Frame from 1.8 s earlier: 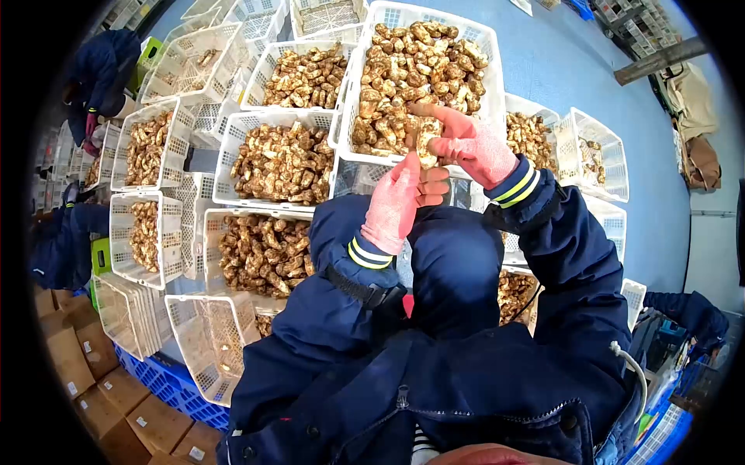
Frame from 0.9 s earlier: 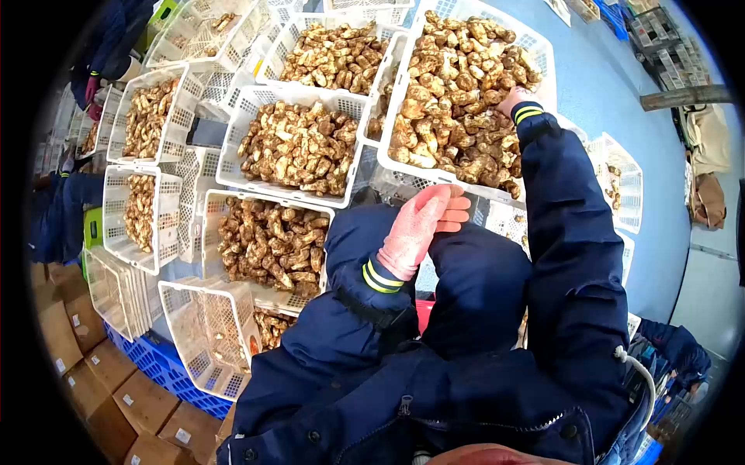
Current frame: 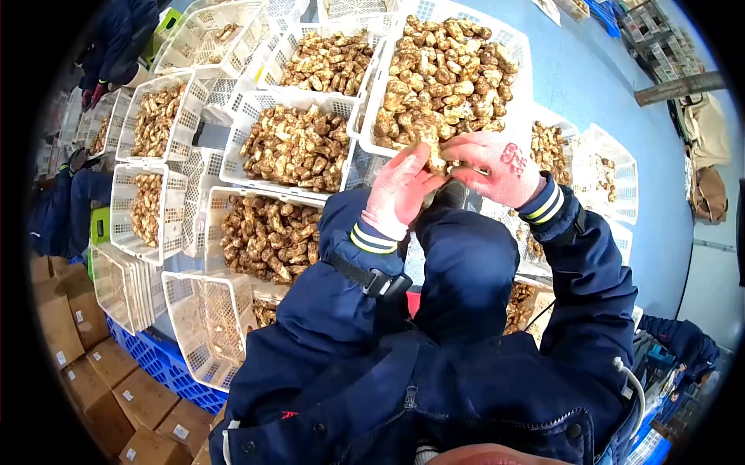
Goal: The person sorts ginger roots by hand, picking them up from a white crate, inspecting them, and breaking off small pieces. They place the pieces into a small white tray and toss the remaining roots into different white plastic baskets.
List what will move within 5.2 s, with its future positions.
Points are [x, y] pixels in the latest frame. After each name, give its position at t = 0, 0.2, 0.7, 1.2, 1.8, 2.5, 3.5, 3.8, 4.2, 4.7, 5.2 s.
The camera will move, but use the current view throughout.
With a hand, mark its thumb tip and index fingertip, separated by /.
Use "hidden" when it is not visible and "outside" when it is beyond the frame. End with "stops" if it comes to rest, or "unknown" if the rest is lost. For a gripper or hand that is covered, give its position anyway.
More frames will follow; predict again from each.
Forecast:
knobby brown root: [428, 144] [423, 150] [425, 138] [473, 134] hidden hidden hidden hidden hidden hidden hidden
brown root with pale end: hidden hidden hidden hidden hidden hidden hidden [464, 81] [486, 105] [490, 72] hidden
left hand: [417, 145]/[428, 143] [414, 148]/[423, 144] [417, 150]/[429, 143] [412, 158]/[432, 157] [404, 165]/[427, 167] [409, 145]/[445, 154] [421, 172]/[438, 175] stops
right hand: [462, 167]/[451, 148] [481, 140]/[471, 125] [447, 156]/[438, 114] [483, 132]/[467, 110] [456, 89]/[446, 74] [440, 138]/[420, 107] [440, 93]/[428, 73] [468, 76]/[459, 60] [505, 111]/[487, 75] [497, 81]/[497, 67] [463, 102]/[458, 92]

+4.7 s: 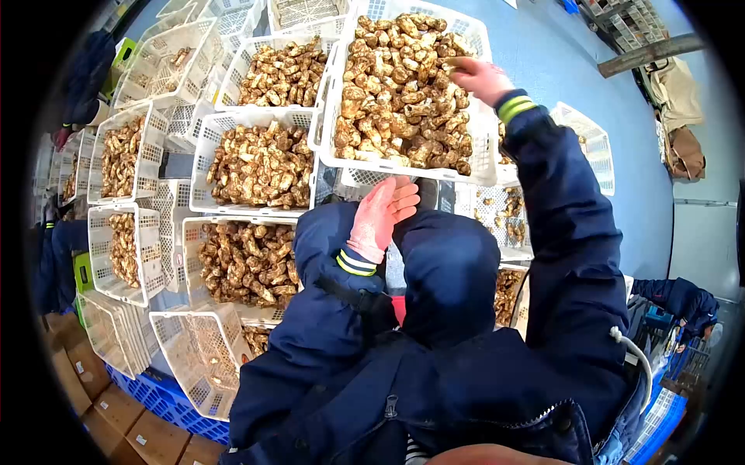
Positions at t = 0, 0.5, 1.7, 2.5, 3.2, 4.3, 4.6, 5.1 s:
small brown root: hidden hidden [487, 112] [528, 144] hidden hidden hidden hidden
long root with white stem: hidden hidden hidden hidden hidden [421, 137] [406, 171] [305, 170]
left hand: [386, 178]/[405, 178] [383, 179]/[401, 178] [381, 179]/[399, 178] [379, 180]/[397, 178] [381, 179]/[398, 178] [393, 176]/[397, 161] [402, 172]/[414, 166] [292, 176]/[319, 145]
right hand: [457, 74]/[456, 58] [423, 99]/[417, 90] [497, 110]/[480, 88] [542, 139]/[530, 123] [454, 105]/[442, 97] [435, 116]/[424, 113] [424, 140]/[408, 130] [490, 134]/[480, 127]

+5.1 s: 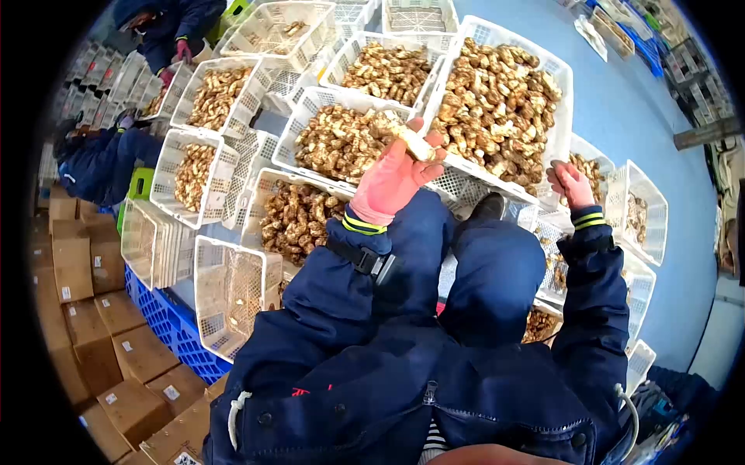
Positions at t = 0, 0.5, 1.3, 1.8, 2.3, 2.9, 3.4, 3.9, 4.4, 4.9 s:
long root with white stem: [406, 137] [388, 152] hidden hidden hidden hidden hidden hidden hidden hidden
long root with brown cap: hidden hidden [591, 185] [625, 236] [595, 220] [402, 144] [364, 144] [318, 104] hidden hidden
left hand: [396, 137]/[422, 123] [392, 153]/[408, 133] [476, 177]/[494, 173] [459, 179]/[474, 182] [469, 185]/[481, 185] [388, 130]/[409, 130] [344, 133]/[378, 114] [307, 111]/[322, 102] [326, 127]/[347, 114] [458, 165]/[482, 167]
right hand: [560, 164]/[553, 158] [554, 163]/[549, 157] [599, 207]/[584, 198] [628, 253]/[615, 229] [597, 216]/[593, 221] [503, 154]/[498, 144] [527, 154]/[520, 152] [533, 172]/[530, 170] [528, 165]/[524, 163] [556, 150]/[552, 150]

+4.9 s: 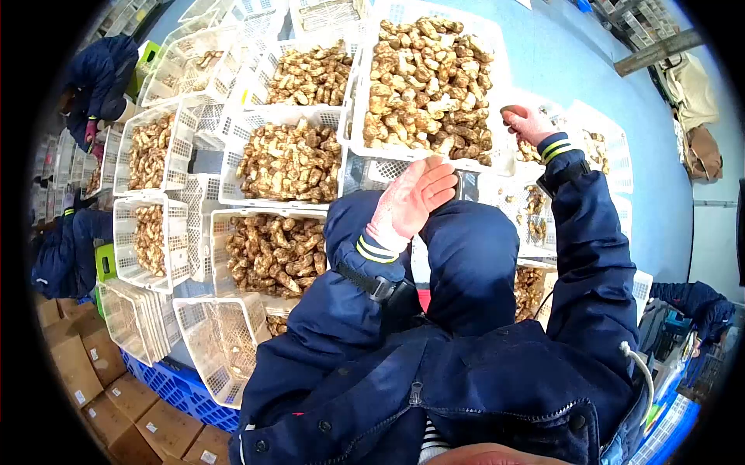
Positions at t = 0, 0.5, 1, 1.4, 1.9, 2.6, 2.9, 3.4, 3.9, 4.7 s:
small stubby root: hidden hidden hidden [496, 117] [550, 162] [550, 215] hidden hidden hidden hidden
left hand: [408, 162]/[434, 156] [402, 165]/[423, 160] [400, 164]/[420, 158] [399, 164]/[418, 160] [397, 163]/[417, 161] [399, 165]/[419, 160] [394, 165]/[416, 160] [392, 162]/[411, 156] [404, 163]/[415, 161] [401, 165]/[418, 162]
right hand: [504, 113]/[500, 112] [468, 80]/[465, 76] [477, 104]/[468, 93] [513, 110]/[519, 121] [567, 170]/[546, 134] [547, 219]/[544, 211] [456, 120]/[451, 107] [417, 123]/[413, 115] [422, 147]/[415, 137] [409, 161]/[388, 127]

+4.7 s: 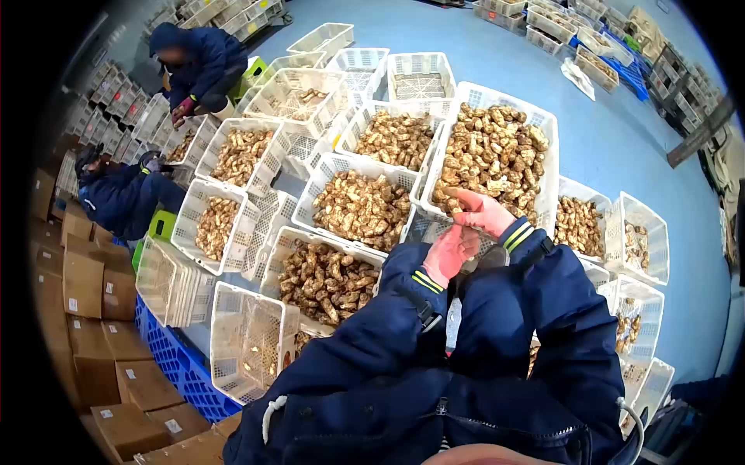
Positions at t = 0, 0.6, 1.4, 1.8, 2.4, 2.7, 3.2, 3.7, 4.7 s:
dark brown root: [453, 203] [501, 175] [600, 261] [569, 305] hidden hidden hidden hidden hidden
small pale root: hidden hidden [548, 291] [548, 291] [561, 283] [553, 286] [581, 244] [608, 250] hidden
left hand: [451, 223]/[465, 223] [449, 221]/[465, 222] [448, 223]/[469, 224] [447, 222]/[466, 224] [447, 223]/[466, 225] [447, 224]/[466, 225] [450, 223]/[466, 225] [447, 222]/[465, 223] [466, 212]/[476, 226]
right hand: [457, 217]/[446, 190] [509, 184]/[499, 157] [605, 267]/[607, 246] [574, 303]/[574, 292] [561, 289]/[573, 270] [560, 294]/[560, 277] [591, 241]/[589, 232] [619, 245]/[616, 236] [589, 222]/[590, 221]

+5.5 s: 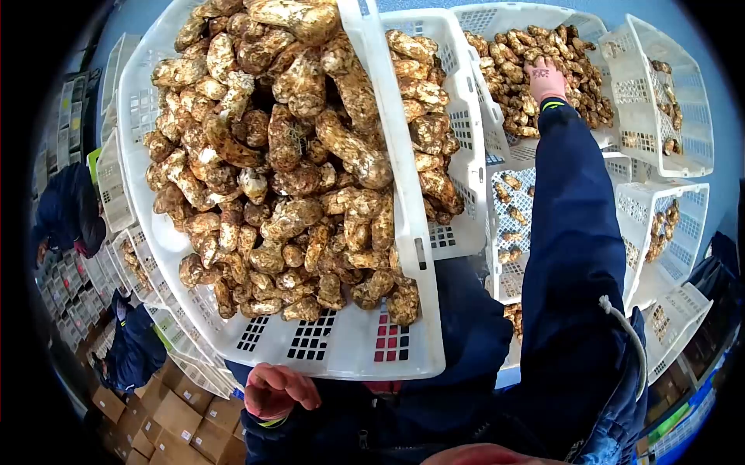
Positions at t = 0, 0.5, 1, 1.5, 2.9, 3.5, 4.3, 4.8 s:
thick cream-colored root: hidden hidden hidden hidden [260, 224] outside outside outside
left hand: [250, 401]/[279, 383] [251, 402]/[286, 378] outside [297, 451]/[317, 448] [299, 392]/[321, 388] outside/[285, 450] outside outside
right hand: [538, 71]/[530, 63] [545, 109]/[554, 100] [608, 299]/[613, 275] outside [254, 232]/[250, 188] outside/[264, 464] outside outside

